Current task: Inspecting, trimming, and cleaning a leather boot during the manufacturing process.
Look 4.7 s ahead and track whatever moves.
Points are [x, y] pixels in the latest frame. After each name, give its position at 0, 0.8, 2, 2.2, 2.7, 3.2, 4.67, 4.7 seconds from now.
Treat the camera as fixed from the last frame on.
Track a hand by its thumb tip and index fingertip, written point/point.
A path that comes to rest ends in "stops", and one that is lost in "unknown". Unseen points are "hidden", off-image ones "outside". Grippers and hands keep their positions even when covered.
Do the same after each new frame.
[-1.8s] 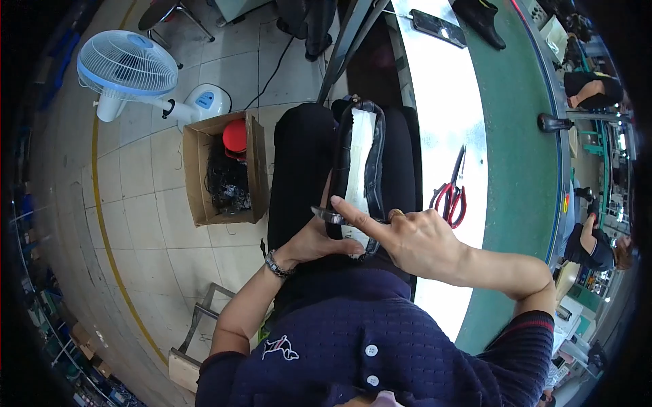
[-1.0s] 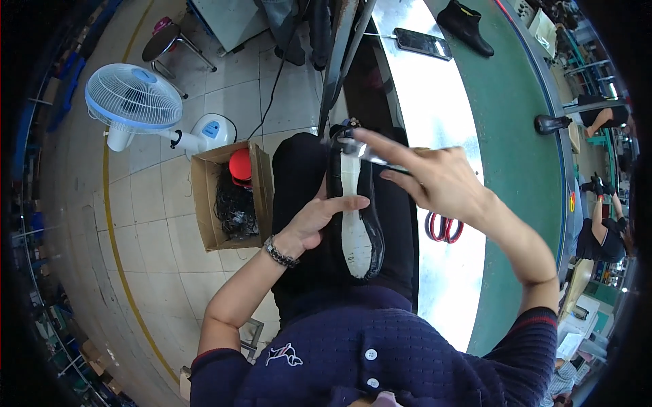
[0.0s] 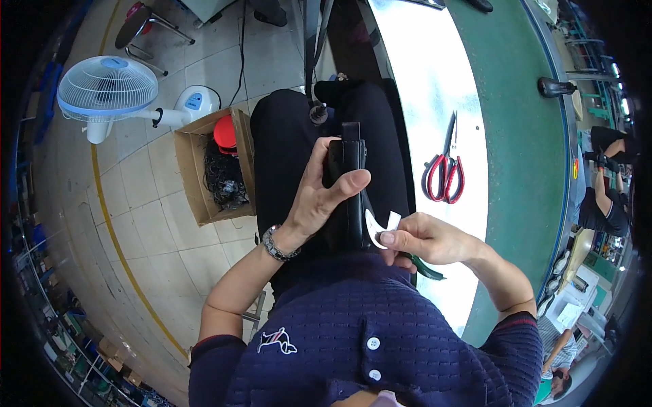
black leather ankle boot: [348, 191] [352, 191] [354, 194] [353, 196] [345, 185] [318, 158] [485, 187] [485, 188]
green-handled lasting pliers: [392, 242] [391, 238] [389, 249] [384, 256] [386, 219] hidden [464, 228] [464, 228]
left hand: [368, 180]/[351, 151] [371, 164]/[355, 163] [373, 161]/[359, 163] [366, 158]/[356, 160] [323, 156]/[326, 142] [315, 133]/[333, 136] [517, 227]/[533, 160] [514, 193]/[523, 116]
right hand: [383, 235]/[394, 264] [378, 237]/[396, 265] [373, 248]/[394, 273] [373, 264]/[398, 275] [371, 231]/[392, 260] [354, 222]/[368, 239] [510, 201]/[453, 158] [510, 201]/[457, 161]

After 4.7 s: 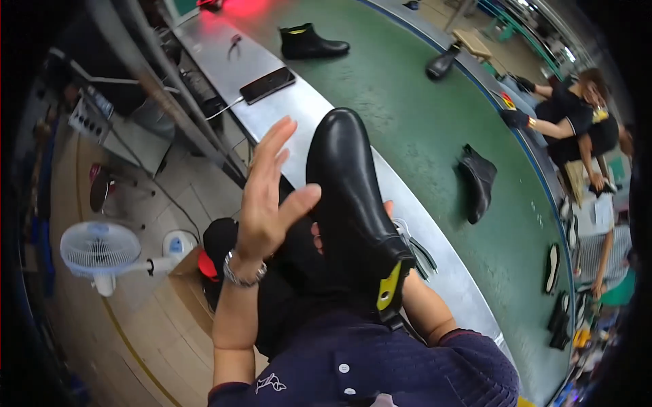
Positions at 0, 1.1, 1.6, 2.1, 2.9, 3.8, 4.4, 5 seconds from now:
black leather ankle boot: [357, 209] [341, 207] [328, 267] [239, 255] [269, 262] [247, 260] [252, 251] [242, 242]
green-handled lasting pliers: [415, 245] [415, 245] [415, 245] [404, 236] [408, 238] [324, 205] [234, 266] [219, 265]
left hand: [324, 208]/[306, 146] [322, 173]/[296, 146] [288, 317]/[296, 277] [263, 306]/[225, 268] [265, 290]/[255, 276] [263, 287]/[251, 265] [294, 295]/[283, 281] [291, 293]/[277, 278]
right hand: [389, 199]/[320, 207] [372, 187]/[314, 211] [330, 250]/[325, 264] [400, 248]/[412, 220] [411, 250]/[418, 232] [353, 167]/[349, 209] [236, 252]/[260, 275] [221, 255]/[246, 273]

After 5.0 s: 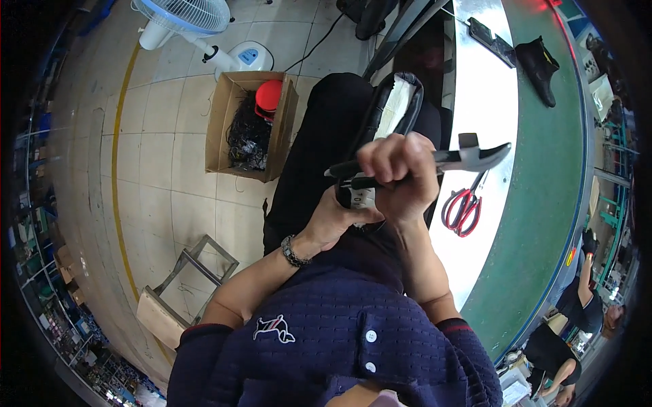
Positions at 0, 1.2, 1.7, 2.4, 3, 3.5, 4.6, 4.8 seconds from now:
black leather ankle boot: [385, 127] [384, 150] [388, 148] [389, 151] [387, 150] [381, 149] stops
green-handled lasting pliers: [440, 161] [381, 193] [377, 190] [383, 202] [392, 209] [361, 166] [342, 221] [354, 210]
left hand: [379, 218]/[376, 190] [374, 216]/[385, 191] [377, 221]/[385, 195] [377, 221]/[385, 196] [365, 171]/[387, 174] [366, 184]/[382, 183] [366, 224]/[374, 203] [361, 223]/[371, 198]
right hand: [411, 135]/[403, 176] [433, 215]/[383, 172] [422, 205]/[361, 189] [424, 216]/[370, 187] [425, 223]/[381, 188] [386, 197]/[362, 138] [374, 240]/[318, 235] [374, 240]/[328, 227]

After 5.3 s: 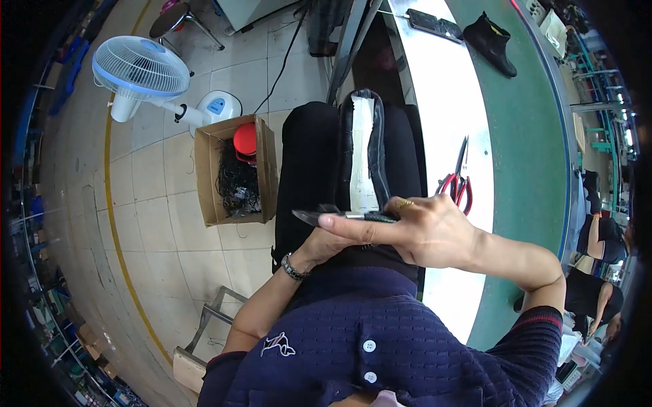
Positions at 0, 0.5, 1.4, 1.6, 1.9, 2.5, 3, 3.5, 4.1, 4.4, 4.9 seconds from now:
black leather ankle boot: [362, 161] [371, 167] [389, 207] [414, 210] [399, 192] [406, 182] [427, 164] [480, 183] [494, 174] [532, 202] [537, 206]
green-handled lasting pliers: [348, 216] [440, 146] [454, 130] stops
left hand: [369, 241]/[373, 220] [381, 169]/[365, 143] [372, 245]/[361, 161] [362, 211]/[420, 191] [379, 204]/[352, 97] [409, 130]/[397, 102] [386, 79]/[385, 81] [503, 231]/[524, 180] [500, 255]/[517, 244] [590, 275]/[577, 288] [585, 203]/[573, 206]
right hand: [388, 227]/[336, 220] [440, 171]/[450, 128] [432, 233]/[412, 194] [416, 262]/[416, 219] [394, 271]/[398, 240] [390, 257]/[409, 202] [414, 234]/[426, 188] [478, 193]/[444, 179] [492, 197]/[483, 182] [529, 207]/[523, 210] [521, 172]/[539, 174]

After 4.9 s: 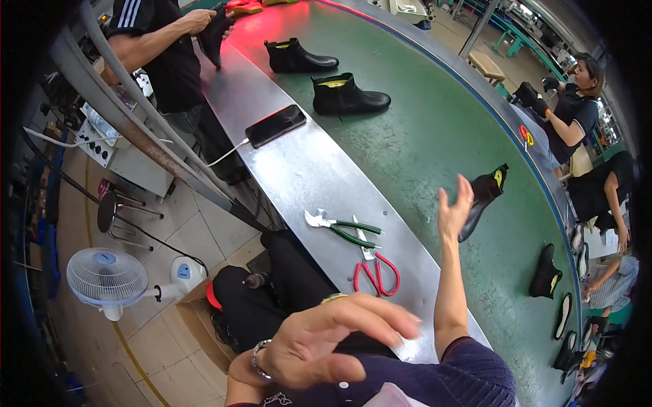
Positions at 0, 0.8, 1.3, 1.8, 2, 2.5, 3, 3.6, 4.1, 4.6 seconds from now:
black leather ankle boot: [347, 97] [353, 108] [343, 256] [292, 316] [268, 314] [261, 326] [273, 318] [275, 324] stops
green-handled lasting pliers: [338, 226] [338, 226] [338, 226] [338, 226] [333, 230] [344, 218] [292, 290] [282, 291] [284, 295] [251, 279]
thin black strip: hidden hidden hidden hidden hidden [241, 306] [256, 299] [253, 308] [254, 312] [254, 304]
left hand: [357, 371]/[387, 342] [255, 316]/[268, 308] [336, 326]/[298, 247] [316, 357]/[267, 305] [295, 359]/[258, 318] [244, 320]/[259, 308] [245, 302]/[236, 285] [236, 295]/[229, 284] [240, 304]/[234, 287] [238, 302]/[233, 283]
right hand: [442, 190]/[461, 176] [345, 96]/[351, 95] [359, 193]/[357, 193] [281, 283]/[274, 277] [325, 235]/[321, 222] [350, 226]/[347, 209] [293, 315]/[280, 281] [279, 314]/[270, 280] [295, 315]/[270, 284] [270, 292]/[236, 264]

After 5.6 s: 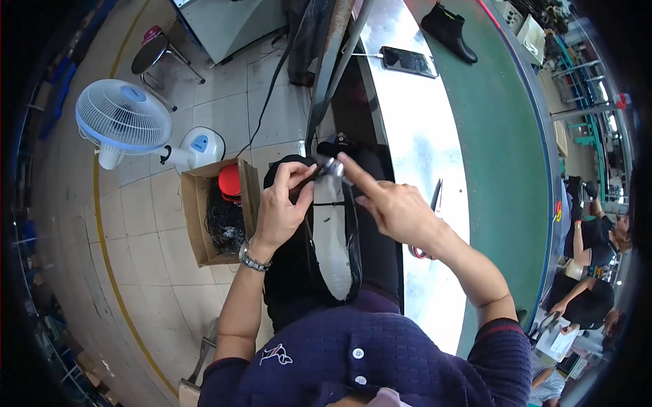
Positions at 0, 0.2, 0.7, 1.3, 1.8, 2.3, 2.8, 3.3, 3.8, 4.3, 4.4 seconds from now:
green-handled lasting pliers: [344, 177] [423, 159] [413, 170] stops
red-handled scissors: [430, 222] [430, 222] [443, 224] [394, 283] [354, 269] [460, 281] [465, 245] [435, 223] [458, 223] [466, 229] [472, 233]
thin black strip: [328, 203] [335, 202] [325, 203] [334, 199] [331, 197] hidden hidden hidden [198, 207] hidden hidden
left hand: [313, 184]/[305, 168] [326, 177]/[322, 160] [320, 176]/[328, 161] [336, 238]/[304, 200] [325, 238]/[307, 210] [318, 216]/[313, 207] [325, 195]/[324, 186] [337, 215]/[328, 209] [188, 214]/[182, 204] [284, 146]/[290, 127] [308, 131]/[321, 126]
right hand: [370, 201]/[352, 156] [414, 183]/[429, 150] [427, 236]/[444, 224] [406, 319]/[381, 289] [343, 274]/[347, 291] [401, 260]/[399, 268] [418, 237]/[430, 233] [430, 236]/[444, 228] [435, 233]/[450, 223] [435, 233]/[446, 224] [435, 231]/[445, 223]

